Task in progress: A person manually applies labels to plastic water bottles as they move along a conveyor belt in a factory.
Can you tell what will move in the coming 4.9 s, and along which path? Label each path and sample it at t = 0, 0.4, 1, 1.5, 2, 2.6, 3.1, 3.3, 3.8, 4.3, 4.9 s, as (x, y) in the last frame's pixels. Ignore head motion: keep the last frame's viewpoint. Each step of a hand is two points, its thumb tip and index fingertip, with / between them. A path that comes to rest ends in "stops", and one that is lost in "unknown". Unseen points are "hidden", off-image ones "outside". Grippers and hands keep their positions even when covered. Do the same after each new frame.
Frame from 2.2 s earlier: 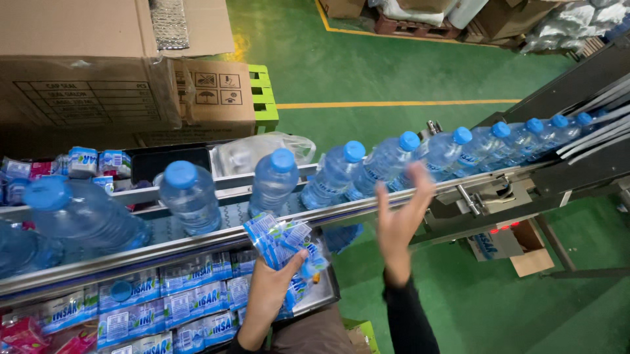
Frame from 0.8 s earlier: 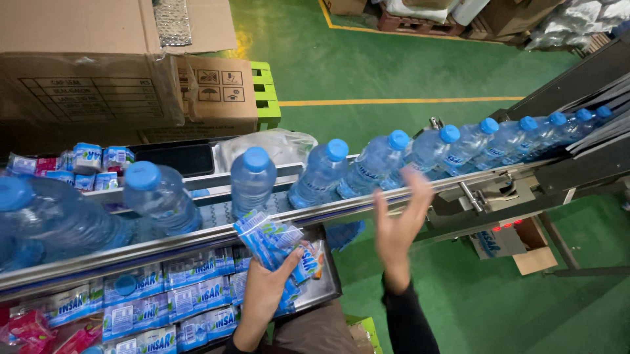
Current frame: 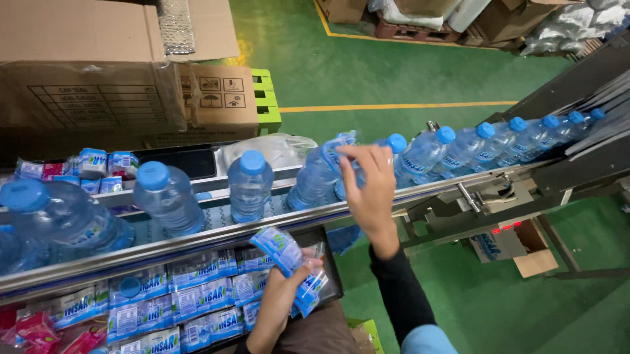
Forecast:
bunch of blue bottle labels: (289, 264) (288, 257) (271, 250) (291, 258) (276, 251) (276, 251) (283, 262) (285, 269) (266, 252) (264, 249) (284, 268)
blue sleeve label: (337, 149) (344, 177) (495, 162) (495, 162) (495, 162) (495, 162) (495, 162) (495, 162) (495, 162) hidden hidden
blue sleeve label: hidden hidden (313, 252) (336, 152) (342, 176) (416, 169) stops
blue sleeve label: hidden hidden hidden hidden hidden (313, 255) (347, 173) (334, 148) (460, 162) stops
blue sleeve label: hidden hidden hidden hidden hidden hidden hidden hidden hidden (300, 246) (330, 146)
left hand: (310, 261)/(319, 258) (301, 259)/(299, 257) (298, 258)/(299, 253) (309, 257)/(312, 264) (293, 253)/(297, 256) (298, 262)/(289, 278) (302, 265)/(311, 258) (299, 273)/(309, 258) (290, 251)/(298, 250) (279, 250)/(286, 261) (301, 280)/(312, 270)
right hand: (343, 158)/(341, 151) (337, 176)/(375, 146) (322, 243)/(314, 236) (338, 164)/(333, 157) (333, 180)/(377, 146) (316, 242)/(312, 239) (344, 188)/(339, 173) (330, 151)/(332, 141) (343, 197)/(372, 176) (310, 242)/(309, 239) (324, 152)/(332, 144)

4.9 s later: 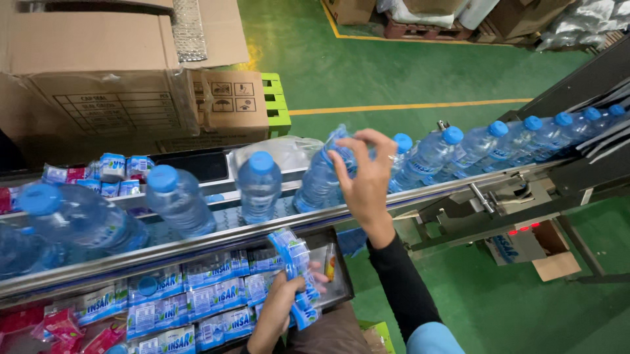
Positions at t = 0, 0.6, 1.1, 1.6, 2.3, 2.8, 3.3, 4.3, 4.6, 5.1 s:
bunch of blue bottle labels: (294, 267) (283, 250) (289, 268) (279, 259) (268, 258) (267, 263) (274, 263) (292, 272) (292, 271) (296, 285)
blue sleeve label: (337, 144) (427, 166) (427, 166) (427, 166) (427, 166) (427, 166) (427, 166) hidden hidden hidden
blue sleeve label: hidden (298, 241) (327, 182) (316, 183) (488, 155) stops
blue sleeve label: hidden hidden hidden hidden (301, 256) (282, 154) (405, 170) stops
water bottle with blue cap: hidden hidden hidden (79, 218) (79, 218) (79, 218) (79, 218) (347, 169) (444, 161) (444, 161)
left hand: (311, 279)/(322, 269) (306, 258)/(308, 256) (306, 275)/(320, 262) (303, 261)/(315, 262) (289, 254)/(293, 265) (289, 263)/(300, 268) (296, 266)/(306, 270) (307, 291)/(318, 274) (308, 289)/(323, 276) (305, 299)/(320, 292)
right hand: (333, 152)/(341, 144) (335, 223)/(350, 195) (332, 203)/(328, 189) (312, 178)/(342, 137) (308, 246)/(309, 248) (289, 155)/(287, 148) (319, 191)/(360, 166) (317, 180)/(357, 152) (338, 235)/(341, 217) (314, 262)/(315, 249)

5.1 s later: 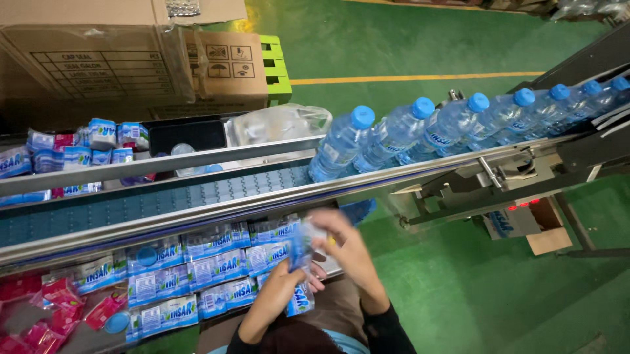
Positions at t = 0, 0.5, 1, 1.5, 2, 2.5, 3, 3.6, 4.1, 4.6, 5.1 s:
bunch of blue bottle labels: (299, 258) (287, 257) (301, 263) (299, 266) (302, 265) (306, 265) (307, 258) (320, 303) (300, 315) (272, 298) (277, 292)
left hand: (309, 271)/(323, 264) (303, 271)/(317, 255) (313, 273)/(322, 265) (312, 260)/(323, 260) (307, 259)/(312, 246) (316, 262)/(332, 261) (318, 258)/(325, 252) (324, 311)/(328, 310) (284, 326)/(292, 309) (256, 300)/(267, 285) (260, 309)/(272, 272)
right hand: (319, 235)/(319, 222) (364, 150)/(422, 137) (305, 253)/(314, 258) (364, 236)/(358, 231) (315, 249)/(319, 244) (364, 240)/(361, 238) (322, 254)/(327, 237) (318, 284)/(306, 273) (280, 264)/(275, 243) (283, 263)/(282, 240) (290, 239)/(304, 220)

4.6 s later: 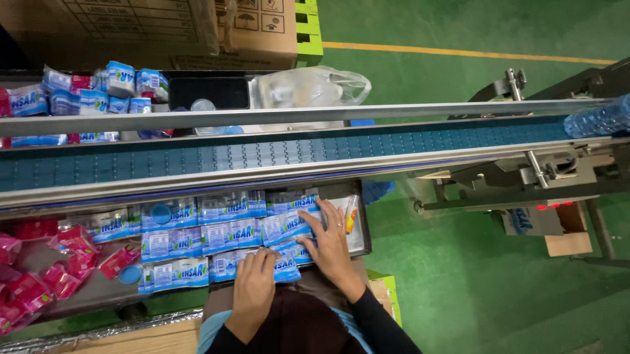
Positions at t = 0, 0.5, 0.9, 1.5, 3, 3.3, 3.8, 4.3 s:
bunch of blue bottle labels: (282, 269) (288, 265) (289, 263) (284, 259) (297, 242) (301, 239) (299, 232) (288, 254)
left hand: (267, 269)/(279, 256) (270, 279)/(285, 244) (269, 274)/(286, 243) (262, 262)/(280, 239) (285, 240)/(293, 223) (288, 238)/(300, 223) (277, 231)/(292, 214) (277, 265)/(284, 234)
right hand: (297, 237)/(299, 214) (307, 213)/(322, 195) (316, 210)/(323, 193) (310, 234)/(329, 205) (314, 213)/(318, 212) (323, 211)/(327, 212) (311, 205)/(315, 204) (306, 238)/(325, 194)

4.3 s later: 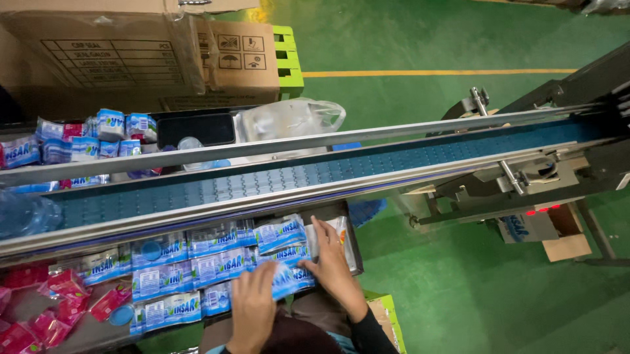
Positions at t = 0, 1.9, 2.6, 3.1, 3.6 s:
bunch of blue bottle labels: (281, 280) (309, 302) (298, 293) (277, 256) (283, 251)
left hand: (270, 292)/(276, 260) (318, 298)/(323, 288) (305, 291)/(310, 272) (296, 251)/(303, 241) (307, 248)/(296, 246)

